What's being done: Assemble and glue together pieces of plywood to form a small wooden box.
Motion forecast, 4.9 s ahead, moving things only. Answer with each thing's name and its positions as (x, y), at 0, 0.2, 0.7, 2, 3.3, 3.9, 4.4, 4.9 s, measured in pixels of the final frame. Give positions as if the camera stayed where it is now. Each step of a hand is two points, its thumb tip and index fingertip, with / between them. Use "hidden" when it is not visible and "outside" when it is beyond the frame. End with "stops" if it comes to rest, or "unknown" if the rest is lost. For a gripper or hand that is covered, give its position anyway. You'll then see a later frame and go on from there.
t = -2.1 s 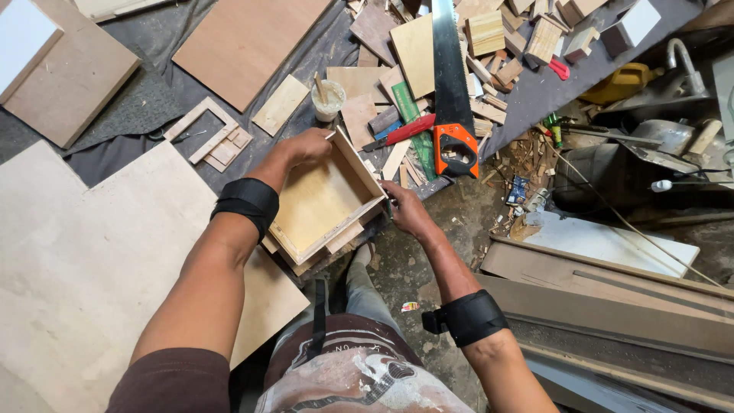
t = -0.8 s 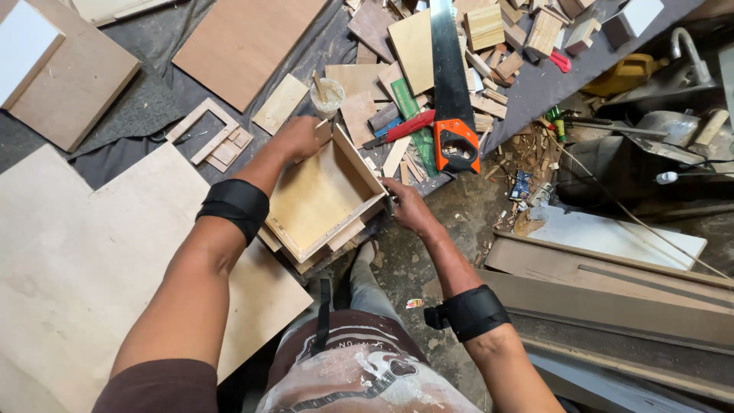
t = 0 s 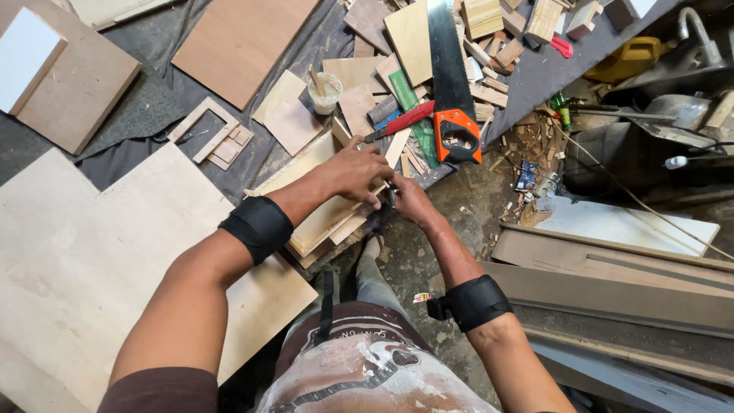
thin dark pen: (389, 197) (391, 195) (398, 195) (380, 204) (375, 206) (384, 203) (407, 205) (394, 190)
right hand: (390, 192)/(378, 176) (390, 192)/(379, 172) (390, 194)/(394, 183) (386, 234)/(374, 203) (375, 220)/(370, 202) (382, 230)/(378, 211) (396, 213)/(399, 199) (389, 187)/(385, 173)

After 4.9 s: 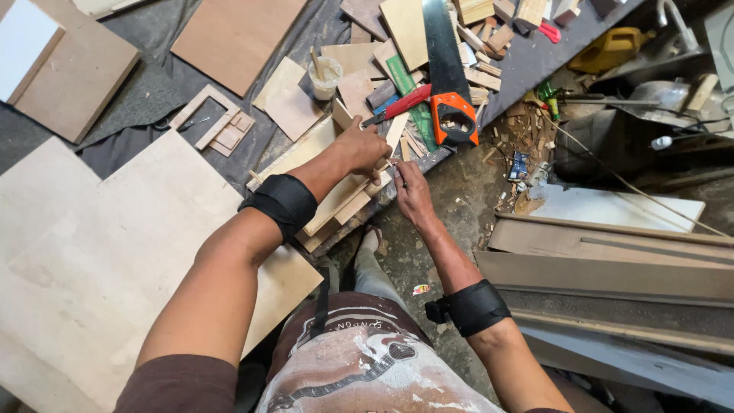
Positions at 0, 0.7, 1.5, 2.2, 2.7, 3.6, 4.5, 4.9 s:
thin rectangular plywood panel: (345, 119) (367, 148) (358, 144) (357, 146) (369, 137) (418, 119) (325, 152) (201, 240)
thin dark pen: (400, 176) (403, 179) (393, 179) (390, 182) (420, 156) hidden hidden (386, 152)
left hand: (373, 189)/(383, 160) (353, 136)/(363, 125) (214, 126)/(208, 121) (191, 147)/(186, 141) (187, 148)/(181, 141) (310, 126)/(310, 106) (356, 204)/(317, 113) (248, 262)/(156, 219)
right hand: (395, 173)/(391, 159) (395, 170)/(392, 163) (388, 178)/(390, 168) (391, 180)/(391, 167) (407, 157)/(407, 156) (465, 102)/(457, 105) (427, 113)/(426, 107) (382, 141)/(378, 136)

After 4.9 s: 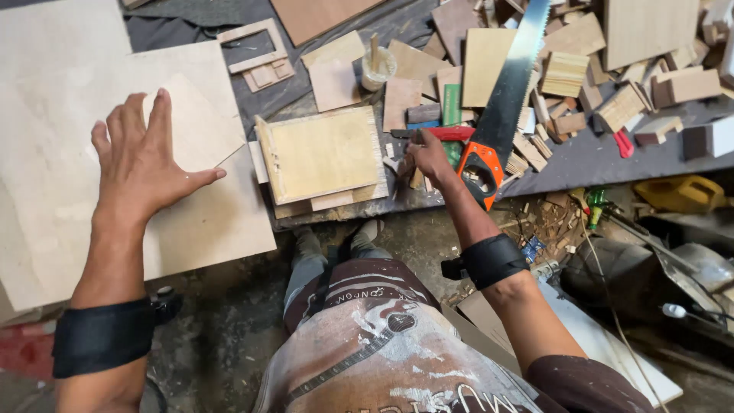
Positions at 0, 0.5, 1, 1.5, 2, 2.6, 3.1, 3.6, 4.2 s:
partly assembled plywood box: (321, 158) (321, 158) (321, 158) (321, 158) (332, 163) (330, 160) (307, 156) (241, 126) (218, 76)
thin rectangular plywood panel: (189, 138) (172, 183) (184, 187) stops
thin dark pen: (405, 155) (387, 134) stops
left hand: (223, 183)/(161, 97) (220, 216)/(180, 156) (230, 217)/(194, 158) (270, 207)/(267, 192) (297, 207)/(289, 191) (291, 205)/(285, 185) (273, 195)/(266, 178) (204, 174)/(196, 158) (180, 121)/(172, 107)
right hand: (409, 145)/(409, 140) (470, 186)/(482, 178) (454, 189)/(456, 175) (399, 168)/(392, 160) (389, 163)/(385, 157) (383, 161)/(383, 156) (365, 156)/(363, 151) (307, 125)/(304, 120) (284, 75)/(283, 72)

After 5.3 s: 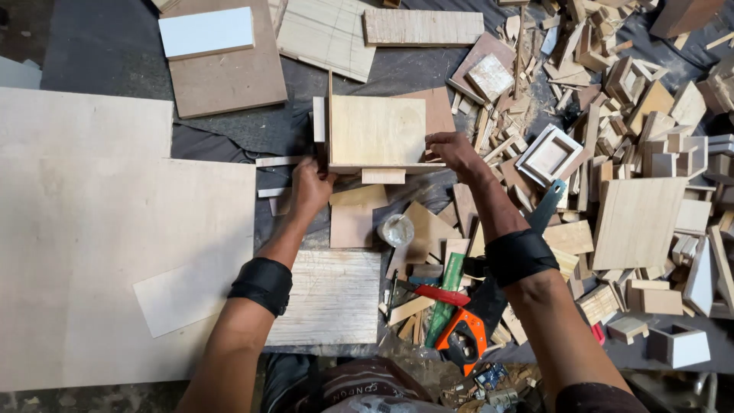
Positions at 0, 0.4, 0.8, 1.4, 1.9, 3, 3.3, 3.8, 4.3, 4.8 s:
partly assembled plywood box: (376, 134) (376, 127) (373, 127) (379, 136) (375, 157) stops
thin rectangular plywood panel: (183, 296) (183, 296) (183, 296) (183, 296) (183, 296) (202, 291) (204, 295) (204, 302) (293, 310) (318, 302)
hand saw with orange handle: (495, 293) (495, 293) (495, 293) (495, 293) (495, 293) (495, 293) (495, 293) (528, 303) (537, 363) outside
left hand: (334, 171)/(329, 163) (340, 168)/(335, 154) (337, 170)/(333, 159) (326, 179)/(325, 161) (311, 182)/(313, 165) (212, 330)/(198, 285) (211, 329)/(201, 285) (212, 339)/(200, 283) (284, 348)/(289, 289) (304, 344)/(312, 289)
right hand: (433, 148)/(426, 141) (430, 137)/(423, 132) (429, 131)/(420, 126) (462, 145)/(462, 139) (459, 172)/(457, 163) (409, 341)/(416, 346) (462, 358)/(483, 345) (467, 347)/(482, 331) (519, 382)/(555, 384) outside

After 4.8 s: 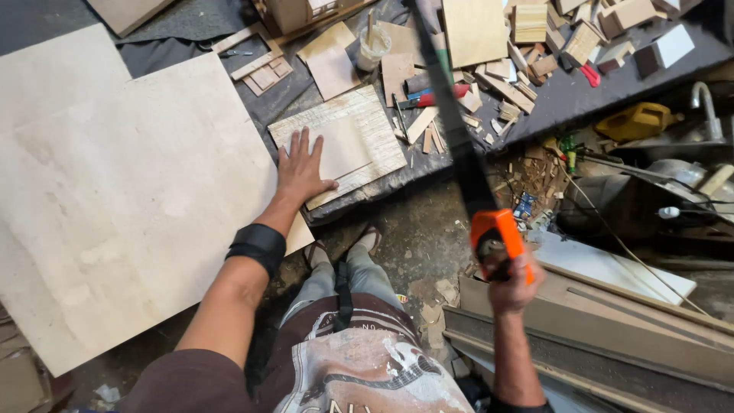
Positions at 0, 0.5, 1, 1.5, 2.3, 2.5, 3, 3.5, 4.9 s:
thin rectangular plywood panel: (330, 150) (331, 151) (331, 151) (317, 154) (317, 155) (325, 150) (353, 136) stops
hand saw with orange handle: (464, 155) (416, 202) (419, 200) (403, 193) (393, 195) (413, 191) (516, 197) (590, 105) (623, 61)
left hand: (336, 188)/(319, 135) (292, 182)/(288, 185) (346, 176)/(333, 130) (342, 175)/(324, 127) (343, 144)/(327, 114) (347, 143)/(328, 115) (381, 121)/(379, 116) (408, 40)/(400, 25) (470, 47)/(436, 18)
right hand: (525, 258)/(503, 259) (457, 274)/(450, 261) (437, 279)/(440, 255) (425, 271)/(428, 253) (415, 277)/(419, 260) (430, 277)/(436, 257) (498, 275)/(508, 262) (548, 203)/(558, 192) (573, 156)/(579, 142)

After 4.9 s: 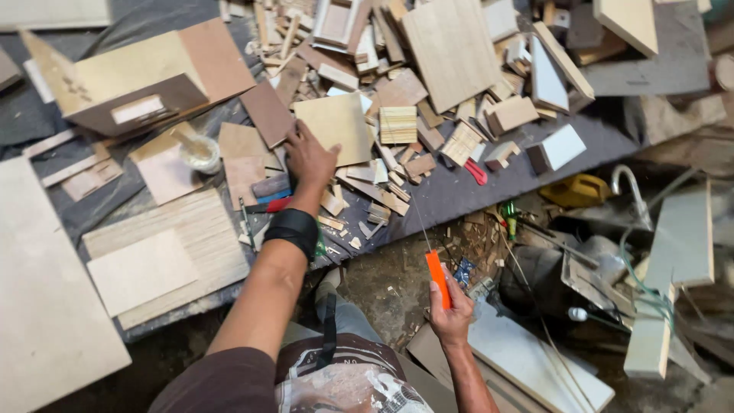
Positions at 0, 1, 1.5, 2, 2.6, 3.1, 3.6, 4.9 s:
hand saw with orange handle: (424, 229) (404, 186) (391, 161) (432, 171) (363, 175) (325, 274) (306, 301) (348, 329)
white-faced rectangular board: hidden hidden outside outside outside (190, 261) (210, 304) (227, 293)
dark brown plywood offcut: (267, 112) (283, 138) stops
left hand: (339, 147)/(296, 120) (305, 223)/(305, 222) (79, 222)/(76, 218) outside (36, 155)/outside (232, 244)/(192, 240) (247, 268)/(190, 263) (254, 281)/(212, 257)
right hand: (435, 283)/(444, 267) (420, 237)/(429, 220) (406, 223)/(413, 212) (443, 236)/(450, 227) (372, 236)/(385, 226) (340, 318)/(347, 295) (346, 377)/(350, 357) (362, 388)/(371, 374)

